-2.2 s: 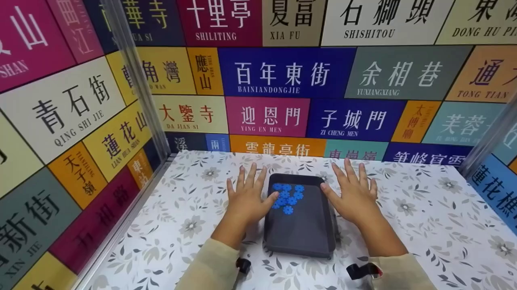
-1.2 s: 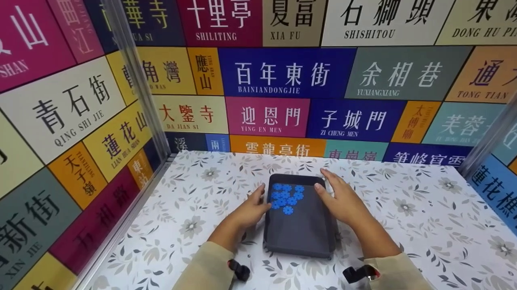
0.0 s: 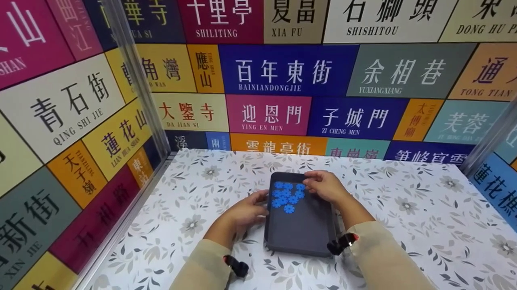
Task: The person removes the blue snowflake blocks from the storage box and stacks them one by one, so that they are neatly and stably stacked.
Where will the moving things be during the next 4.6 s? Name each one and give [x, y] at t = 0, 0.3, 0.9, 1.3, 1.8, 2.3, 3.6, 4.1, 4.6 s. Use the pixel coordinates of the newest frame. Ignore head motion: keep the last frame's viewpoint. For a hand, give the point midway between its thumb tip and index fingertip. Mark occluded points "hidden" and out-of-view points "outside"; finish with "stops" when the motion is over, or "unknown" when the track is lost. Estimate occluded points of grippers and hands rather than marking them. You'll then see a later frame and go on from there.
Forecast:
blue snowflake block: [301, 187] [301, 187] [301, 187] [301, 187] [301, 187] [301, 187] [296, 186] [296, 186] [297, 177]
right hand: [309, 174] [307, 173] [305, 177] [304, 181] [303, 181] [302, 181] [301, 180] [301, 178] [305, 167]

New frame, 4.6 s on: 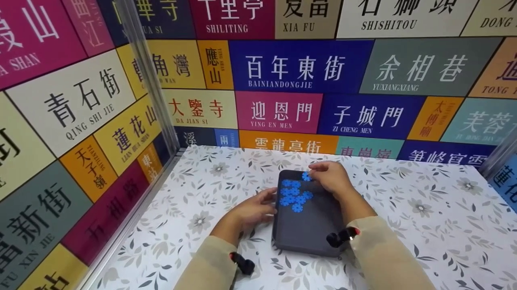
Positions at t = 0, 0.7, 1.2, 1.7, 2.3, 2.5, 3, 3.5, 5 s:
blue snowflake block: [307, 176] [349, 181] [358, 194] [359, 199] stops
right hand: [315, 166] [357, 173] [365, 185] [366, 191] [366, 193] [366, 194] [366, 186] [348, 179] [312, 186]

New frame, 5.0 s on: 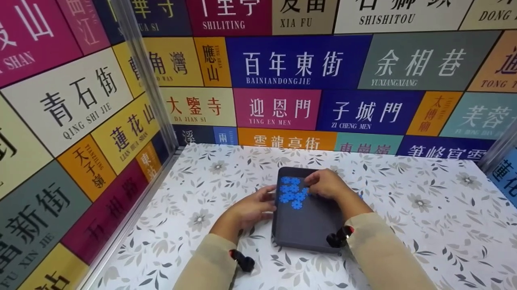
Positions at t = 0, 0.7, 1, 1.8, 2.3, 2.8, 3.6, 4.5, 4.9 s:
blue snowflake block: [305, 191] [307, 189] [308, 187] [306, 173] [333, 175] [354, 187] [357, 195] stops
right hand: [311, 183] [309, 183] [310, 182] [314, 164] [341, 166] [362, 179] [366, 188] stops

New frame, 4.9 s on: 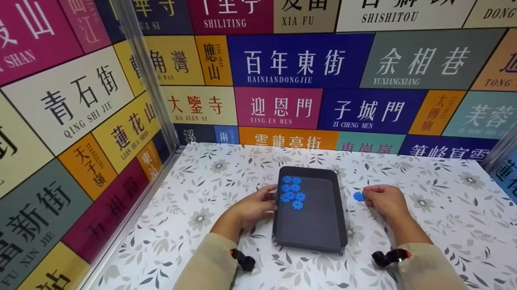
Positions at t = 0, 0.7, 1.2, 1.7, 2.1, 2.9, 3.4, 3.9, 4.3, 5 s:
blue snowflake block: [301, 197] [301, 197] [301, 197] [301, 197] [301, 197] [301, 197] [300, 196] [301, 189] [300, 180] [345, 180]
right hand: [367, 187] [352, 173] [321, 163] [315, 165] [309, 177] [307, 191] [307, 191] [308, 183] [309, 174] [352, 173]

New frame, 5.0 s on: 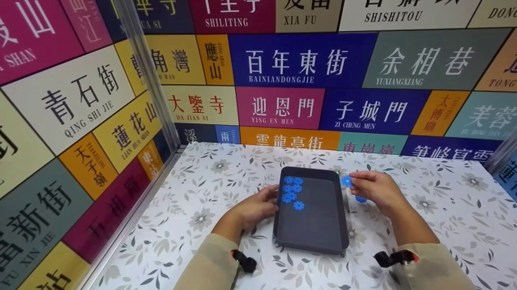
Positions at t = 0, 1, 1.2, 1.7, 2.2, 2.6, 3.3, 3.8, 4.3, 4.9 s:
blue snowflake block: [347, 181] [361, 194] stops
right hand: [354, 173] [369, 187] [369, 187] [368, 189] [369, 188] [362, 180] [322, 175] [304, 182] [303, 195] [305, 201]

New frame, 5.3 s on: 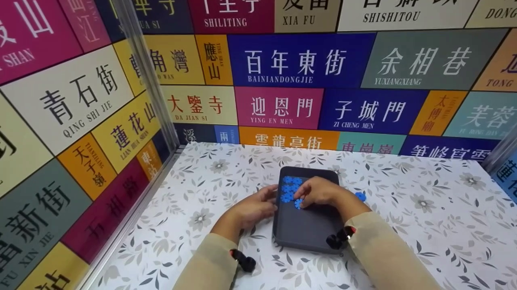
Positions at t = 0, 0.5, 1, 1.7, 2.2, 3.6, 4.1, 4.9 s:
blue snowflake block: [299, 203] [301, 193] [327, 185] [358, 189] [360, 193] [359, 196] [359, 196] hidden
right hand: [303, 199] [306, 186] [332, 177] [364, 181] [367, 185] [369, 186] [358, 177] [302, 160]

